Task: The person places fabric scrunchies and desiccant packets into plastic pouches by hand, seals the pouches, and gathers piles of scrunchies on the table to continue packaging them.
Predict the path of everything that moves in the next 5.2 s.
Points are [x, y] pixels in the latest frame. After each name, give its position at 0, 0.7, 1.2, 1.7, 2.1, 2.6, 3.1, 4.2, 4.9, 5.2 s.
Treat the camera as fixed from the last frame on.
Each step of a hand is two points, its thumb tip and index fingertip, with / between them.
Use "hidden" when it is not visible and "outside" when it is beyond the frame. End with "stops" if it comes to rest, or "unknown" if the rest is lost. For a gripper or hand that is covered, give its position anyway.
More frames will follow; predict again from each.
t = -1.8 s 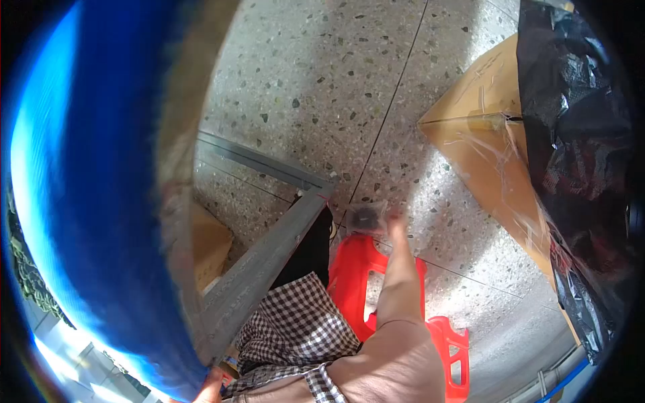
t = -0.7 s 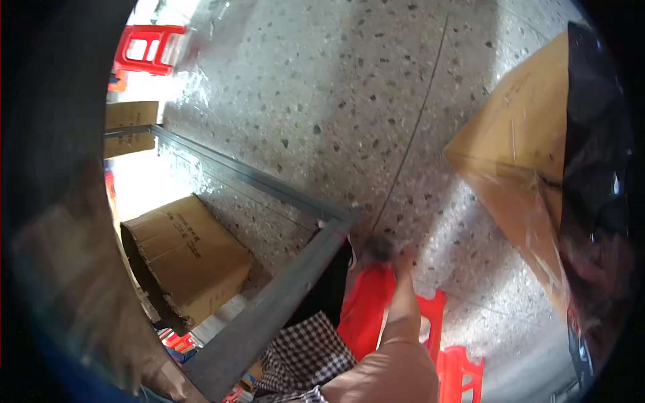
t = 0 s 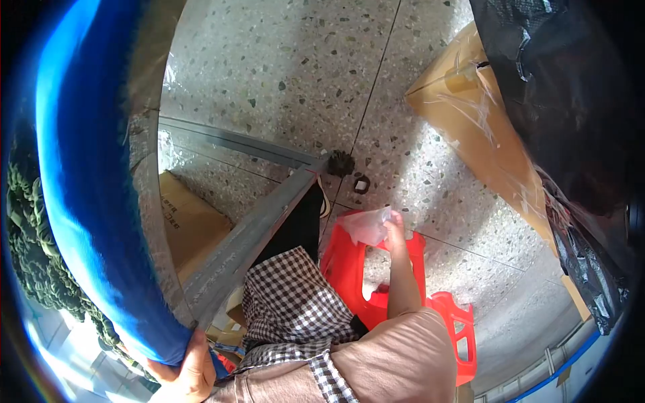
clear plastic pouch: [366, 227] [270, 333] [302, 299] [145, 383] hidden hidden hidden [163, 357] [175, 369] [175, 369]
large olive green scrunchie: [342, 163] [342, 163] [342, 163] [342, 163] [342, 163] [341, 164] [340, 181] [197, 402] [167, 369] [167, 369]
white desiccant packet: [361, 185] [361, 185] [361, 185] [361, 185] [358, 184] [354, 183] [350, 182] outside [150, 368] [150, 368]
black plastic bin bag: [559, 141] [559, 141] [559, 141] [559, 141] [559, 141] [559, 141] [559, 141] [559, 141] [559, 141] [591, 69]
left hand: [194, 347]/[191, 331] [220, 384]/[218, 381] [204, 398]/[206, 392] [141, 309]/[124, 297] [145, 249]/[130, 234] [143, 271]/[128, 250] [125, 349]/[103, 317] [164, 377]/[172, 380] outside outside
right hand: [378, 221]/[375, 208] [262, 321]/[244, 295] [374, 252]/[374, 248] [367, 207]/[370, 203] [364, 182]/[365, 176] [349, 179]/[350, 177] [346, 186]/[351, 184] outside unknown

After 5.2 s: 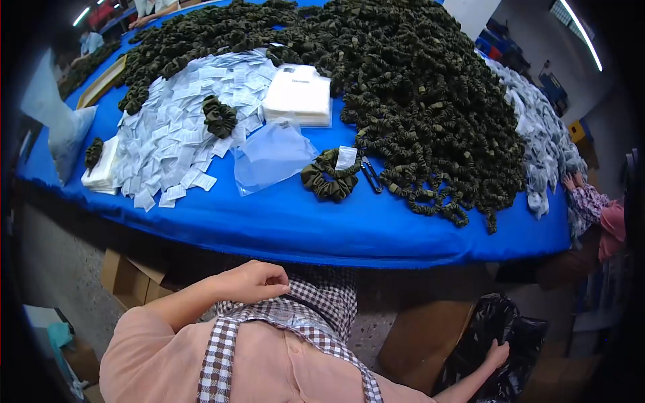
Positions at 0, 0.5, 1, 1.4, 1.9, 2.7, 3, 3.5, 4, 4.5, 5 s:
clear plastic pouch: [272, 157] [272, 157] [272, 157] [272, 157] [272, 157] [272, 157] [272, 157] [289, 167] [293, 188] [306, 190] [312, 191]
large olive green scrunchie: [330, 176] [330, 176] [330, 176] [330, 176] [330, 176] [330, 176] [330, 176] [341, 170] [343, 177] [350, 206] [291, 253]
white desiccant packet: [346, 158] [346, 158] [346, 158] [346, 158] [346, 158] [346, 158] [346, 158] [363, 151] [354, 165] [382, 191] [297, 255]
black plastic bin bag: [494, 343] [471, 350] [425, 339] [454, 339] [447, 338] [458, 317] stops
left hand: [283, 285]/[279, 286] [250, 263]/[253, 264] [221, 224]/[228, 224] [220, 195]/[227, 193] [221, 156]/[227, 154] [319, 275]/[328, 274] [249, 186]/[261, 176] [262, 160]/[262, 155] [269, 188]/[272, 160] [275, 200]/[277, 174] [271, 193]/[279, 170]
right hand: [495, 343]/[510, 338] [458, 361]/[462, 369] [475, 344]/[475, 340] [524, 321]/[517, 320] [526, 292]/[519, 287] [349, 218]/[350, 217] [368, 167]/[371, 178] [358, 159]/[367, 166] [360, 169]/[371, 159] [354, 200]/[363, 187] [307, 258]/[310, 245]

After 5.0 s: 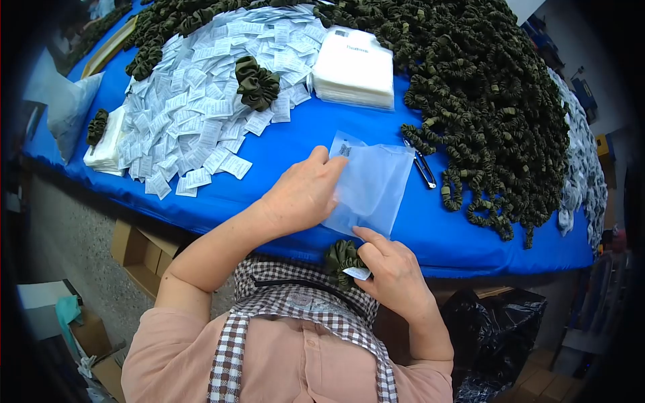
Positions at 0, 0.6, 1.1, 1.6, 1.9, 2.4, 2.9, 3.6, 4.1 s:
clear plastic pouch: [370, 187] [377, 192] [382, 195] [395, 217] [386, 223] [374, 222] [382, 225] [378, 220] [360, 193]
large olive green scrunchie: [346, 264] [323, 263] [335, 268] [442, 338] [402, 178] [405, 176] [402, 178] [422, 226] [413, 242]
white desiccant packet: [357, 273] [333, 270] [355, 278] [480, 314] [433, 167] [433, 170] [438, 172] [459, 230] [468, 249]
left hand: [325, 190]/[337, 162] [333, 196]/[349, 173] [338, 198]/[357, 171] [350, 250]/[362, 233] [347, 240]/[357, 225] [334, 253]/[337, 245] [358, 214]/[369, 208] [356, 225]/[358, 219] [345, 225]/[337, 223]
right hand: [363, 271]/[372, 261] [336, 267]/[345, 258] [345, 271]/[357, 262] [447, 333]/[440, 309] [420, 169]/[409, 156] [414, 169]/[406, 156] [417, 175]/[412, 158] [443, 226]/[448, 202] [441, 242]/[450, 215]

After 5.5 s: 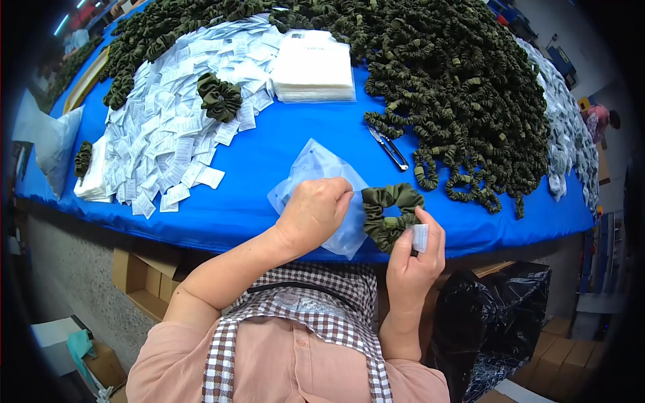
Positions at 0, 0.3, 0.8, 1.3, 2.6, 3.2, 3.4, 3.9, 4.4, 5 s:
clear plastic pouch: [321, 191] [316, 185] [319, 188] [320, 190] [274, 181] [281, 165] [286, 162] [286, 160] [285, 149] [297, 141]
large olive green scrunchie: [392, 215] [364, 231] [356, 238] [360, 228] [300, 201] [276, 182] [276, 178] [272, 172] [274, 163] [293, 150]
white desiccant packet: [419, 238] [390, 249] [374, 248] [376, 252] [339, 204] [309, 195] [307, 187] [297, 183] [297, 168] [310, 140]
left hand: [347, 194]/[346, 194] [346, 193]/[346, 192] [353, 199]/[356, 196] [355, 199]/[358, 196] [323, 237]/[337, 218] [291, 218]/[300, 204] [292, 212]/[300, 199] [285, 209]/[293, 193] [265, 202]/[263, 173] [276, 167]/[277, 158]
right hand: [402, 236]/[411, 213] [373, 246]/[377, 222] [371, 253]/[364, 229] [373, 244]/[364, 224] [343, 201]/[339, 186] [323, 199]/[326, 200] [323, 198]/[327, 201] [320, 200]/[323, 203] [311, 197]/[307, 189] [313, 176]/[303, 157]

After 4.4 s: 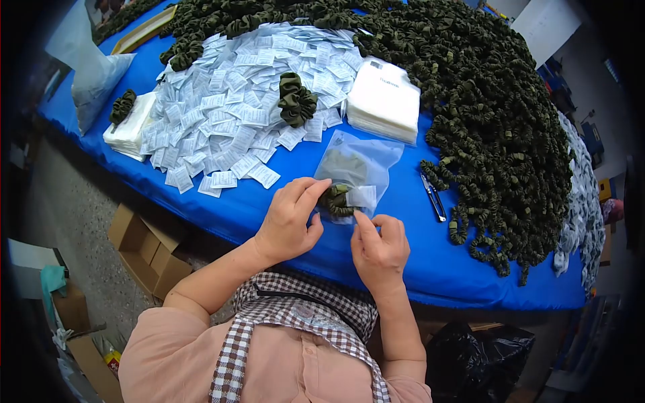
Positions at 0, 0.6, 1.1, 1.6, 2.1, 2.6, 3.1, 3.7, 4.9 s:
clear plastic pouch: [355, 175] [365, 170] [365, 166] [364, 165] [364, 163] [373, 175] [379, 184] [381, 188] [389, 203]
large olive green scrunchie: [341, 185] [359, 178] [359, 170] [360, 171] [360, 168] [366, 171] [369, 179] [372, 183] [379, 196]
white desiccant packet: [361, 196] [377, 174] [372, 164] [369, 162] [369, 161] [374, 163] [380, 171] [382, 177] [391, 189]
left hand: [320, 218]/[329, 191] [339, 188]/[343, 181] [351, 197]/[361, 181] [356, 198]/[360, 182] [354, 194]/[357, 183] [354, 195]/[359, 185] [354, 200]/[360, 191] [356, 206]/[363, 198] [358, 239]/[356, 238]
right hand: [364, 226]/[365, 218] [369, 206]/[368, 188] [370, 206]/[369, 186] [394, 207]/[394, 187] [394, 196]/[393, 187] [390, 223]/[392, 218] [389, 243]/[388, 231] [384, 240]/[381, 231] [399, 248]/[396, 233]

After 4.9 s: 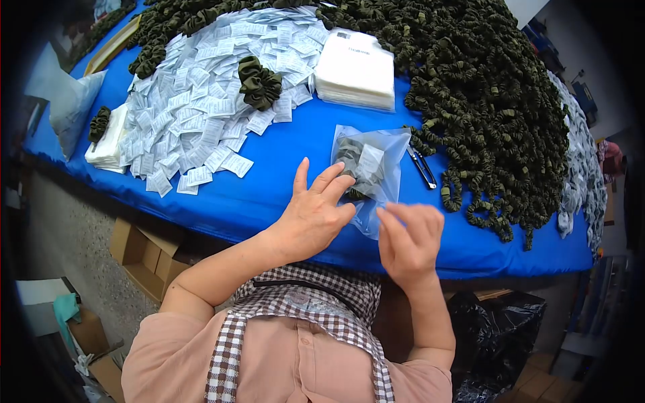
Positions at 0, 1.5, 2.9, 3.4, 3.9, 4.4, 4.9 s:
clear plastic pouch: [369, 175] [361, 182] [360, 178] [363, 185] [365, 171] [365, 168] [366, 162]
left hand: [341, 217]/[339, 216] [336, 218]/[310, 219] [334, 196]/[341, 180] [320, 207]/[330, 201] [320, 189]/[319, 191] [328, 163]/[325, 168] [348, 162]/[352, 136]
right hand: [383, 223]/[377, 207] [347, 181]/[344, 161] [373, 200]/[377, 171] [396, 223]/[391, 214] [396, 204]/[399, 207] [397, 190]/[399, 198] [379, 172]/[402, 141]

